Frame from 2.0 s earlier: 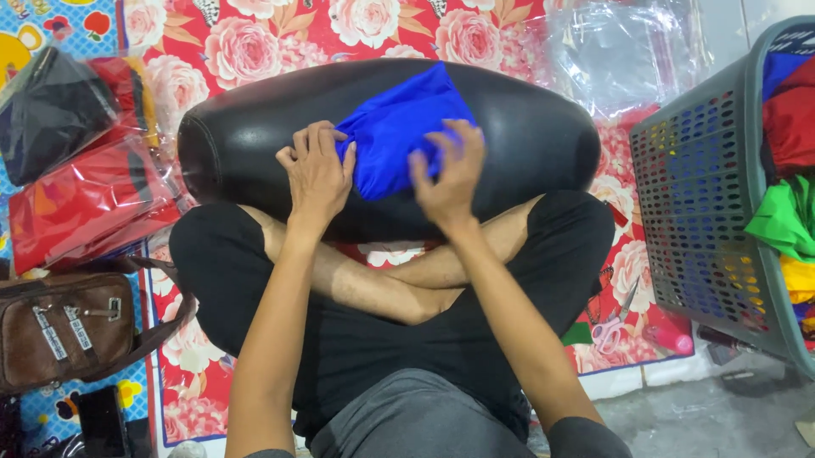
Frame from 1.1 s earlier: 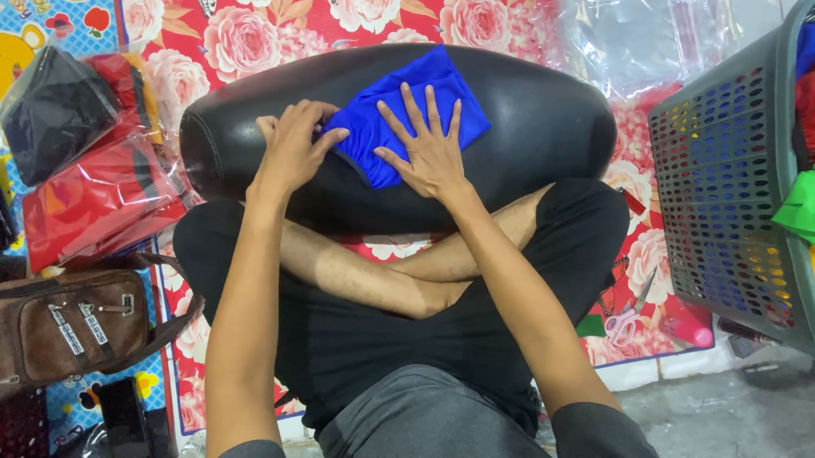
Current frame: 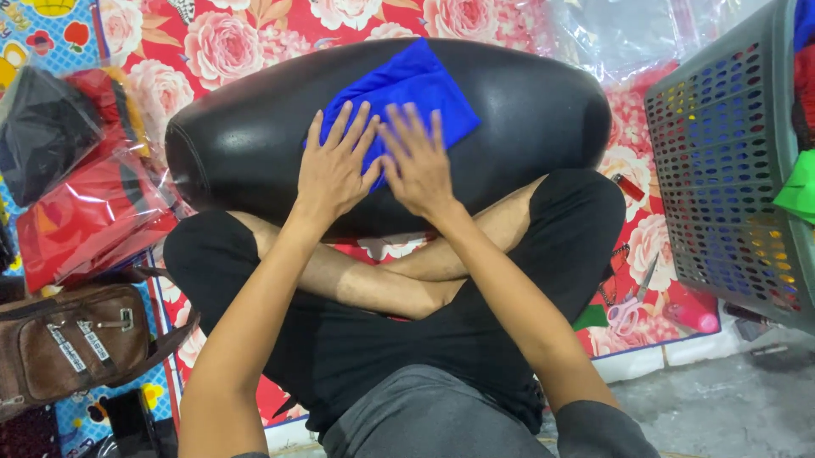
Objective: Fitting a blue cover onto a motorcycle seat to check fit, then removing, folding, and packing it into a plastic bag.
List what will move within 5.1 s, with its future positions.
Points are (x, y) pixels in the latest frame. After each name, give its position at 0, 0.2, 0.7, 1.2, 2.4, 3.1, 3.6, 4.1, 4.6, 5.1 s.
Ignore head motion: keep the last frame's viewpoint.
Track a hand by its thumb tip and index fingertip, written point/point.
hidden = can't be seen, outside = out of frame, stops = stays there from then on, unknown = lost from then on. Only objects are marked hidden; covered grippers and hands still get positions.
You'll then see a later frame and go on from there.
folded blue seat cover: (401, 108) (402, 107) (393, 121) (387, 122) (386, 114) (388, 123) (398, 131) (392, 126) (400, 119) (395, 125)
left hand: (380, 157)/(378, 116) (377, 157)/(375, 117) (384, 161)/(376, 115) (371, 151)/(374, 116) (433, 175)/(432, 166) (423, 175)/(439, 150) (382, 83)/(381, 44) (448, 139)/(464, 114) (347, 113)/(326, 135) (413, 188)/(398, 182)
right hand: (383, 156)/(377, 123) (373, 152)/(366, 111) (401, 92)/(404, 51) (390, 108)/(387, 64) (444, 163)/(411, 161) (426, 184)/(423, 184) (427, 192)/(428, 186) (423, 184)/(427, 185) (430, 174)/(432, 173) (432, 178)/(435, 177)

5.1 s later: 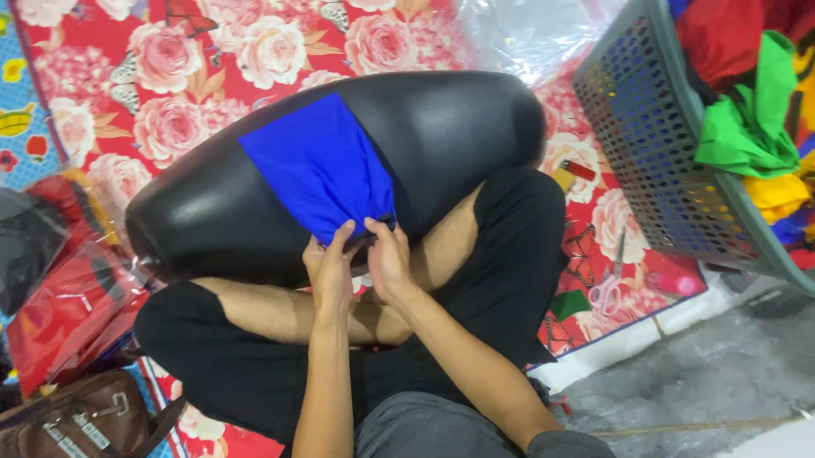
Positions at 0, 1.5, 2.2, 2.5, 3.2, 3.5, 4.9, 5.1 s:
folded blue seat cover: (322, 165) (292, 180) (318, 182) (324, 183) (437, 197) (444, 224) (472, 257) (453, 280)
clear plastic bag: hidden (529, 12) (477, 84) (339, 160) (279, 175) (303, 164) (310, 156) (306, 158)
left hand: (356, 219)/(343, 215) (500, 58)/(494, 49) (403, 33)/(409, 19) (265, 172)/(269, 175) (231, 205)/(236, 208) (258, 170)/(263, 173) (344, 218)/(340, 214) (342, 217)/(338, 212)
right hand: (365, 206)/(369, 204) (379, 205)/(381, 200) (344, 196)/(356, 183) (357, 205)/(372, 192) (461, 227)/(480, 199) (477, 261)/(495, 230) (513, 290)/(525, 260) (498, 304)/(504, 274)

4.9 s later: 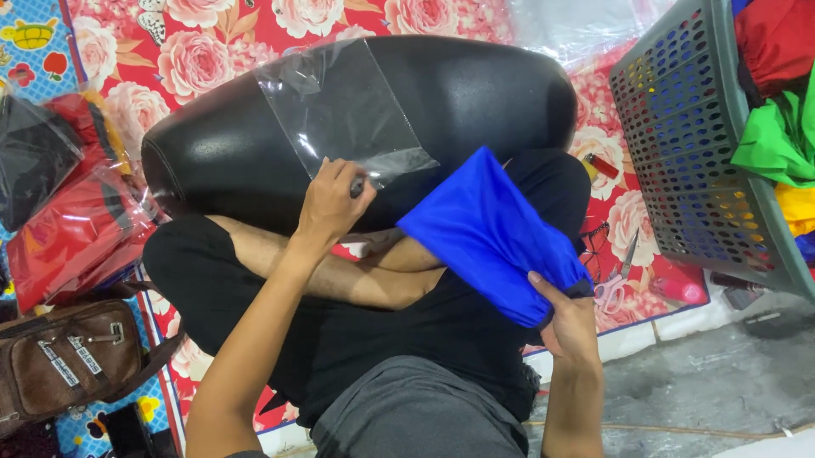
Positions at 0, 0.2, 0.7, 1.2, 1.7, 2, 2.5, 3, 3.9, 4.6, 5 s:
folded blue seat cover: (493, 237) (469, 258) (433, 255) (448, 250) (434, 237) (440, 222) (437, 213) (428, 213) (418, 212) (397, 207) (395, 203)
clear plastic bag: (341, 112) (337, 113) (335, 111) (341, 116) (341, 113) (340, 114) (337, 117) (335, 117) (329, 122) (313, 127) (316, 122)
left hand: (366, 182)/(363, 176) (365, 180)/(363, 174) (365, 188)/(365, 170) (365, 195)/(373, 182) (360, 196)/(374, 180) (358, 199)/(365, 184) (346, 200)/(351, 188) (353, 208)/(353, 195) (345, 208)/(341, 205) (353, 219)/(315, 207) (340, 200)/(340, 192)
right hand: (530, 274)/(546, 246) (512, 287)/(521, 258) (474, 277)/(477, 249) (490, 264)/(491, 232) (474, 250)/(475, 223) (480, 241)/(483, 214) (473, 239)/(480, 214) (461, 241)/(470, 220) (447, 245)/(454, 232) (427, 237)/(432, 221) (425, 234)/(432, 219)

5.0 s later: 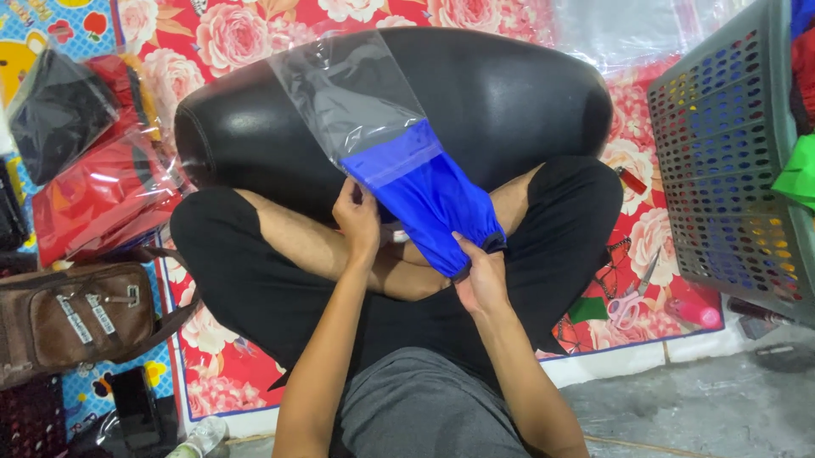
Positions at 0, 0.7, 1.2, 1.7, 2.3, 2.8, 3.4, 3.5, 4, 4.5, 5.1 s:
folded blue seat cover: (424, 196) (430, 195) (429, 192) (432, 193) (420, 195) (418, 196) (420, 201) (416, 202) (413, 217) (424, 213) (413, 217)
clear plastic bag: (353, 107) (358, 99) (357, 101) (351, 112) (354, 110) (337, 109) (338, 112) (338, 112) (332, 113) (331, 112) (323, 120)
left hand: (367, 188)/(368, 179) (359, 164)/(353, 164) (361, 168)/(352, 163) (372, 184)/(365, 178) (365, 182)/(355, 178) (357, 185)/(360, 179) (366, 190)/(360, 191) (350, 190)/(355, 192) (371, 188)/(362, 187) (375, 197)/(364, 188) (350, 216)/(340, 210)
right hand: (452, 230)/(459, 215) (456, 227)/(462, 212) (456, 229)/(463, 211) (460, 228)/(472, 205) (451, 236)/(463, 212) (447, 237)/(460, 214) (458, 240)/(466, 218) (455, 242)/(461, 222) (451, 240)/(445, 239) (456, 242)/(455, 241) (447, 240)/(449, 250)

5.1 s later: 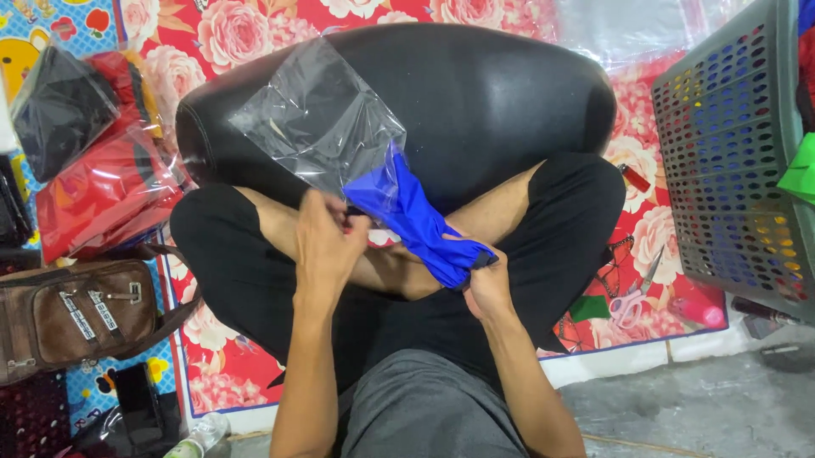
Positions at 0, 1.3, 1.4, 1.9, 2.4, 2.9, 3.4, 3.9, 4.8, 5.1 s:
folded blue seat cover: (413, 216) (422, 231) (425, 218) (432, 196) (439, 197) (410, 169) (414, 147) (409, 127) (422, 110) (439, 62)
clear plastic bag: (322, 118) (361, 143) (382, 147) (402, 155) (418, 164) (393, 143) (403, 123) (406, 122) (426, 117) (443, 76)
left hand: (350, 215)/(339, 208) (454, 187)/(452, 185) (467, 204)/(466, 202) (498, 204)/(495, 196) (515, 203)/(518, 191) (483, 181)/(482, 174) (485, 187)/(485, 179) (496, 168)/(497, 158) (431, 202)/(435, 181) (442, 202)/(449, 191)
right hand: (446, 239)/(448, 249) (439, 287)/(434, 261) (443, 266)/(444, 246) (461, 243)/(459, 226) (498, 222)/(487, 207) (466, 199)/(446, 198) (474, 181)/(457, 180) (481, 171)/(467, 172) (456, 136)/(450, 137) (488, 127)/(448, 118)

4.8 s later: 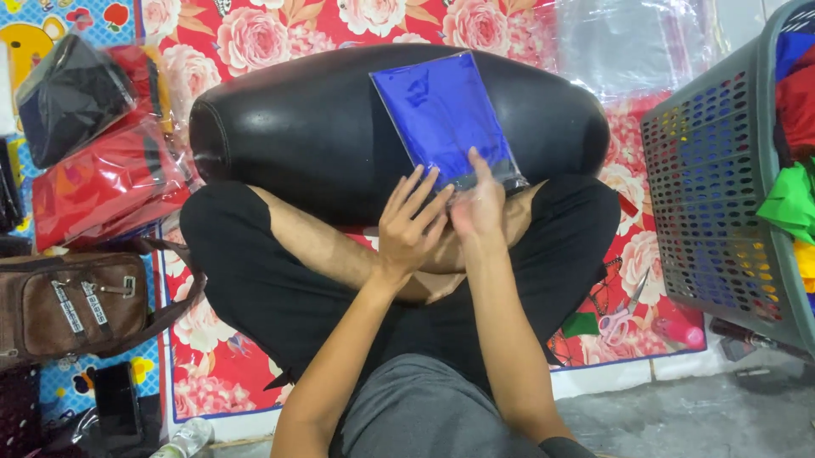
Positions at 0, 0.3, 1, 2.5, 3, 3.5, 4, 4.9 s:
folded blue seat cover: (441, 121) (463, 77) (415, 110) (415, 105) (415, 102) (414, 104) stops
clear plastic bag: (444, 127) (465, 90) (417, 116) stops
left hand: (445, 207)/(452, 186) (459, 206)/(468, 195) (412, 201)/(402, 193) (432, 142)/(437, 103) (424, 154)/(427, 114) stops
right hand: (472, 147)/(465, 148) (505, 140)/(466, 130) (459, 140)/(467, 139) (445, 135)/(445, 102) (415, 144)/(423, 107) (389, 123)/(386, 83) (392, 112)/(396, 72) (384, 97)/(380, 58)

